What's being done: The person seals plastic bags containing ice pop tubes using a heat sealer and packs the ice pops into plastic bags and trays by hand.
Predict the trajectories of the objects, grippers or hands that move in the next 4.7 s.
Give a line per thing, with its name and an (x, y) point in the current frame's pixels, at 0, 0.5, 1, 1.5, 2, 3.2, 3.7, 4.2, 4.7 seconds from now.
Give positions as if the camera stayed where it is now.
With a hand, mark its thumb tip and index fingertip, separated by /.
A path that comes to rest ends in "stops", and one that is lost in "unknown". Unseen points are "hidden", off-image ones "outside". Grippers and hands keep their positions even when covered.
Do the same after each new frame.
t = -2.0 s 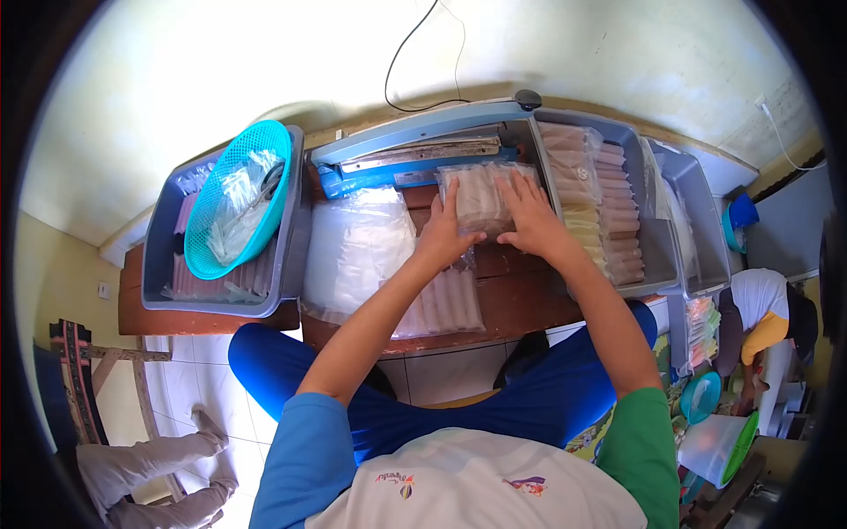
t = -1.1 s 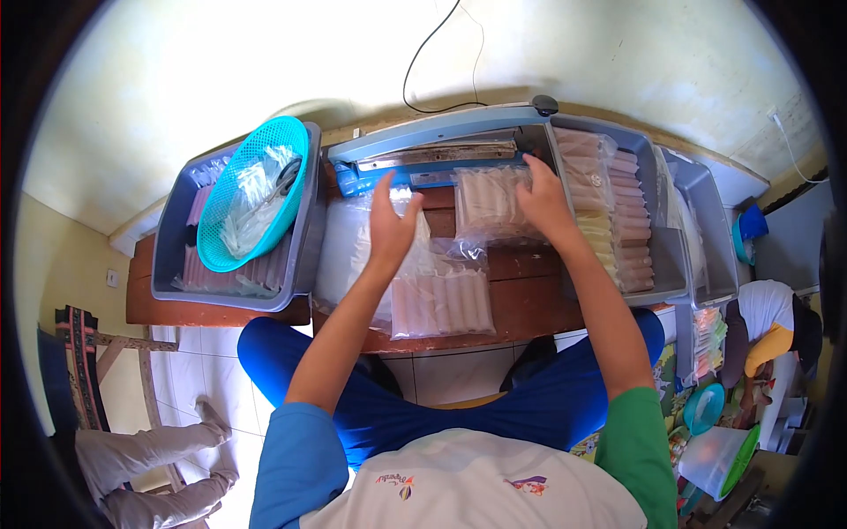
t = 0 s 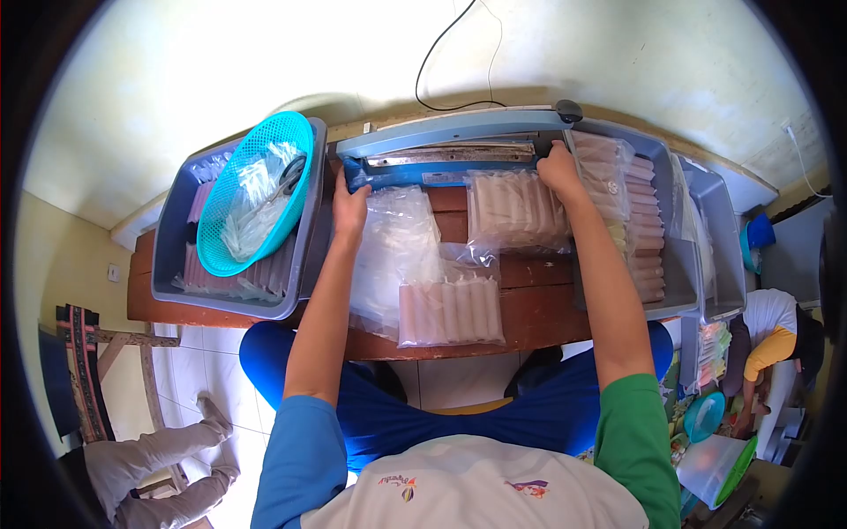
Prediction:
clear bag of brown ice pops: (450, 308) (450, 308) (450, 308) (450, 308) (450, 308) (450, 308) (450, 307) (448, 311) (463, 292)
left hand: (366, 186)/(344, 164) (363, 183)/(344, 165) (366, 184)/(346, 165) (373, 184)/(353, 163) (370, 183)/(352, 164) (379, 226)/(365, 212) (408, 273)/(400, 273) (399, 285)/(398, 282) (409, 292)/(408, 287)
right hand: (543, 157)/(551, 147) (544, 158)/(552, 144) (540, 162)/(555, 145) (540, 163)/(566, 147) (544, 165)/(564, 148) (521, 222)/(526, 208) (492, 270)/(499, 269) (497, 279)/(501, 279) (527, 281)/(523, 281)

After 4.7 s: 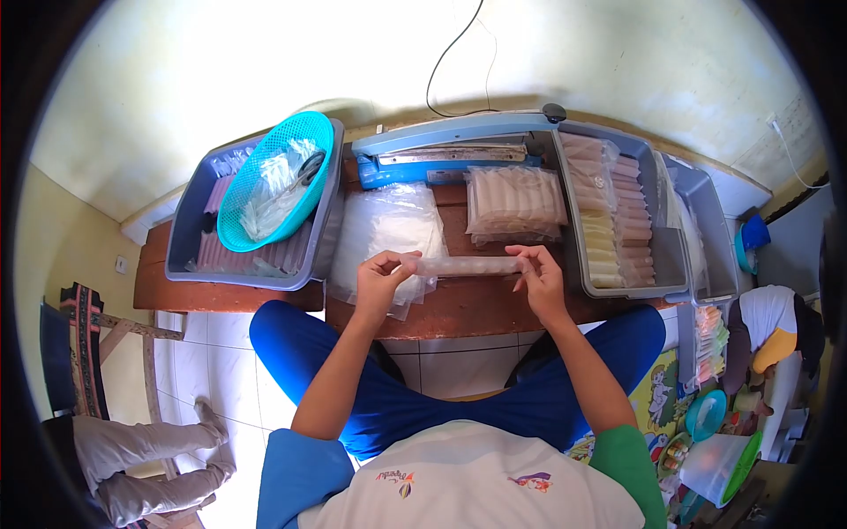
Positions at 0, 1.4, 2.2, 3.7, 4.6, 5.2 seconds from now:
clear bag of brown ice pops: (463, 266) (464, 260) (477, 224) (481, 180) stops
left hand: (414, 266)/(414, 261) (420, 263)/(423, 260) (424, 177)/(434, 183) (437, 151)/(431, 150) (435, 147)/(426, 148) (428, 146)/(432, 153)
right hand: (520, 256)/(517, 257) (509, 254)/(503, 246) (530, 183)/(524, 190) (516, 146)/(518, 150) (519, 146)/(524, 152) (521, 146)/(526, 148)

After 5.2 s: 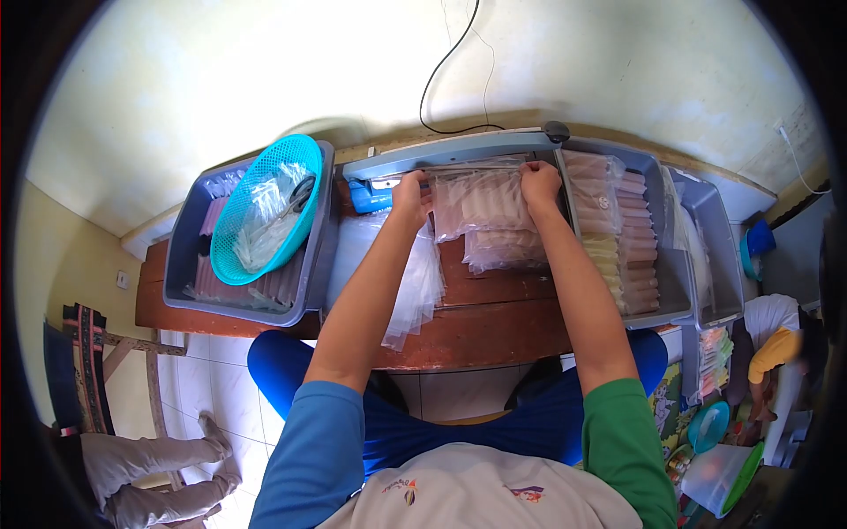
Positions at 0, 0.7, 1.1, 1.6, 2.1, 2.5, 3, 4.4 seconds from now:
left hand: (422, 169)/(427, 175) (441, 182)/(451, 185) stops
right hand: (522, 165)/(526, 167) (522, 164)/(526, 165) (519, 165)/(528, 163) (462, 190)/(462, 173) (454, 191)/(458, 168) (459, 190)/(467, 164) (488, 174)/(491, 172) (458, 140)/(448, 141)

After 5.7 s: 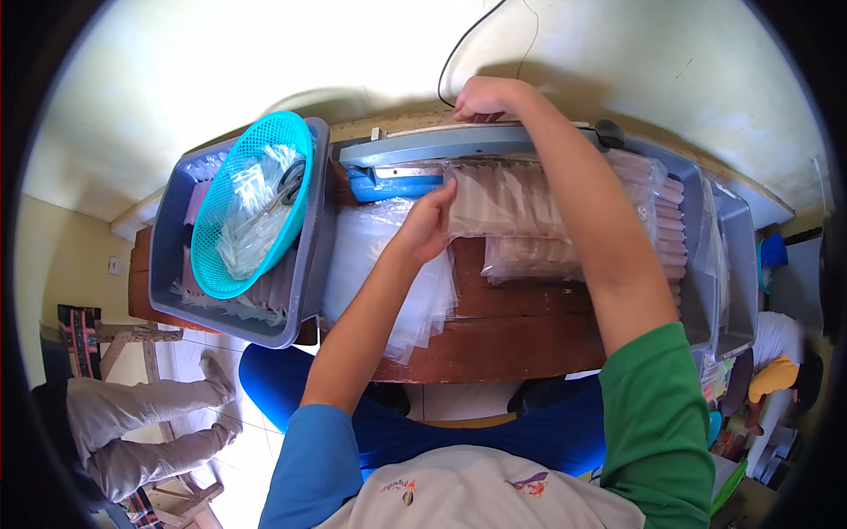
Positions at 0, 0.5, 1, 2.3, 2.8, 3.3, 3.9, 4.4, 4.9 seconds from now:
right hand: (458, 120)/(458, 119) (547, 129)/(529, 126) (557, 107)/(546, 99) unknown

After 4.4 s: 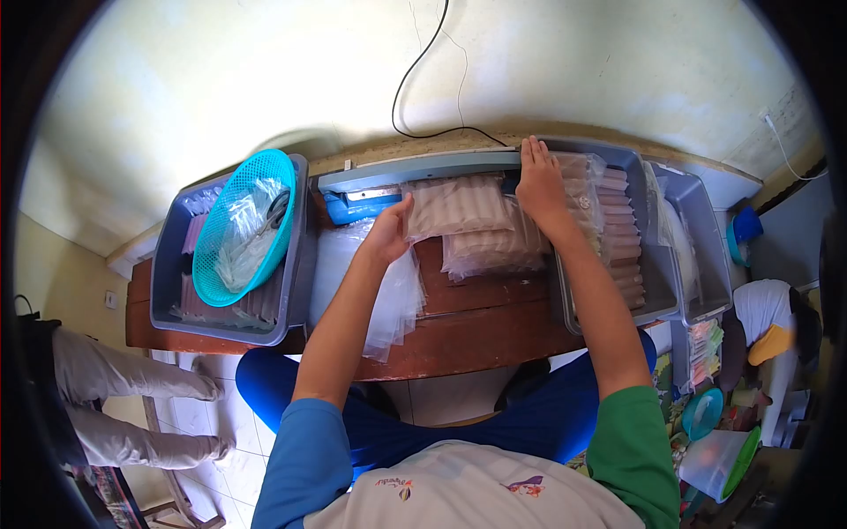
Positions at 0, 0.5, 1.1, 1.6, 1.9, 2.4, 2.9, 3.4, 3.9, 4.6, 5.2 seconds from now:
clear bag of brown ice pops: (458, 206) (457, 206) (457, 206) (457, 206) (457, 207) (457, 207) (457, 205) (459, 205) (455, 209) (449, 308) (442, 315)
left hand: (410, 194)/(429, 197) (409, 194)/(430, 197) (409, 194)/(430, 197) (410, 194)/(430, 197) (410, 194)/(430, 197) (409, 194)/(428, 197) (410, 195)/(429, 196) (410, 192)/(430, 193) (409, 194)/(430, 191) (418, 316)/(420, 297) (422, 322)/(424, 308)

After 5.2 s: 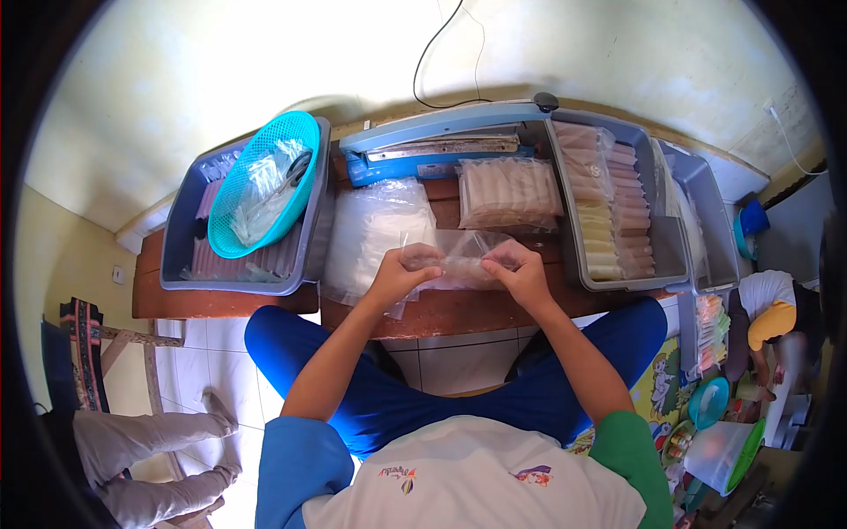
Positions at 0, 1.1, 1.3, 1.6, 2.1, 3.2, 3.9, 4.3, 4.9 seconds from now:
clear bag of brown ice pops: (461, 266) (462, 266) (462, 267) (460, 268) (461, 268) (497, 277) (553, 263) (601, 231) (607, 232)
left hand: (440, 272)/(442, 259) (438, 258)/(444, 254) (439, 258)/(443, 254) (438, 261)/(441, 255) (423, 264)/(430, 250) (463, 285)/(466, 241) (518, 255)/(523, 227) (580, 207)/(576, 187) (601, 198)/(604, 178)
right hand: (484, 266)/(486, 258) (487, 256)/(486, 259) (485, 261)/(486, 261) (482, 263)/(486, 260) (494, 283)/(497, 257) (531, 270)/(529, 251) (590, 264)/(593, 246) (634, 235)/(638, 227) (631, 242)/(641, 234)

